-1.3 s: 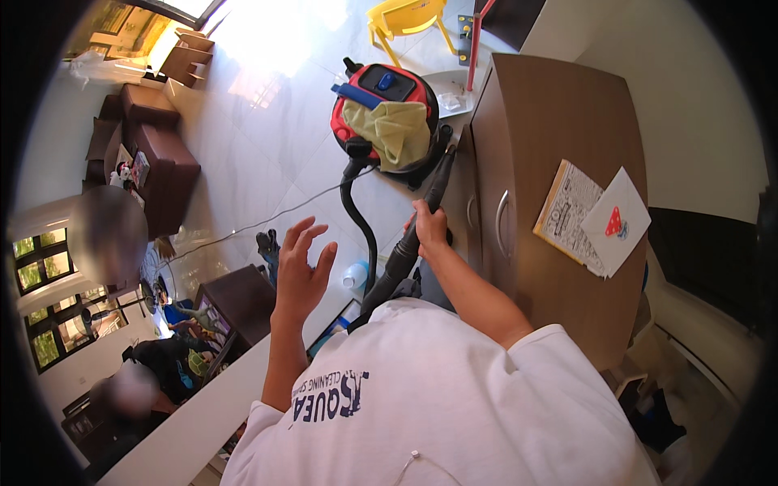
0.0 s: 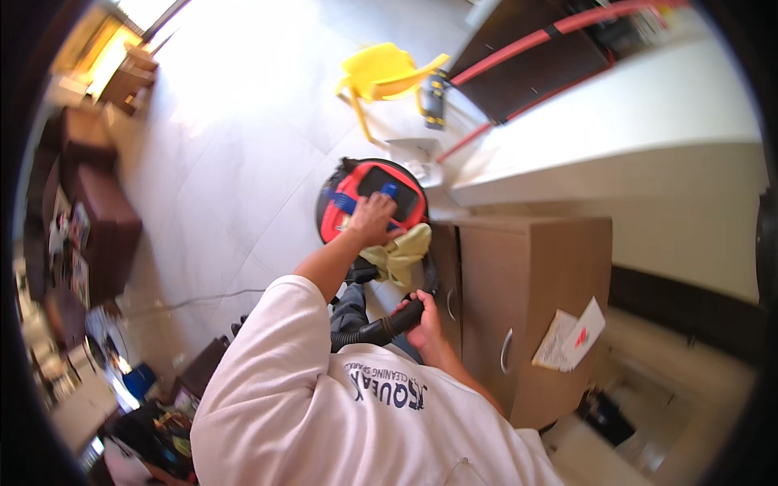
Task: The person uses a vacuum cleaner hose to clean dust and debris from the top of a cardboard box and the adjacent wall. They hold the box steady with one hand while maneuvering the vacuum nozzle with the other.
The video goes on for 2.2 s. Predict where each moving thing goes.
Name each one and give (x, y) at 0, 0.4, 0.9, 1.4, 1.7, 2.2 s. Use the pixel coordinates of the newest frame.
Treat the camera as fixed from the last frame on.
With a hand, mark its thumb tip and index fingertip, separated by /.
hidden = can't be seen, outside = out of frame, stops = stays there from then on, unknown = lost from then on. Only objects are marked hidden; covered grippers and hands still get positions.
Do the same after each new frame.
red and black canister vacuum cleaner: (372, 209) (329, 210) (236, 222) (205, 248) (212, 253) (212, 253)
black vacuum hose with nozzle: (389, 326) (375, 308) (298, 292) (180, 215) (152, 231) (182, 249)
left hand: (399, 237)/(390, 207) (349, 242)/(335, 221) (236, 236)/(219, 223) (195, 247)/(193, 246) (151, 298)/(170, 283) (298, 351)/(303, 351)
right hand: (420, 292)/(414, 296) (404, 271)/(396, 282) (310, 242)/(306, 258) (167, 170)/(174, 182) (137, 184)/(146, 194) (158, 218)/(166, 210)

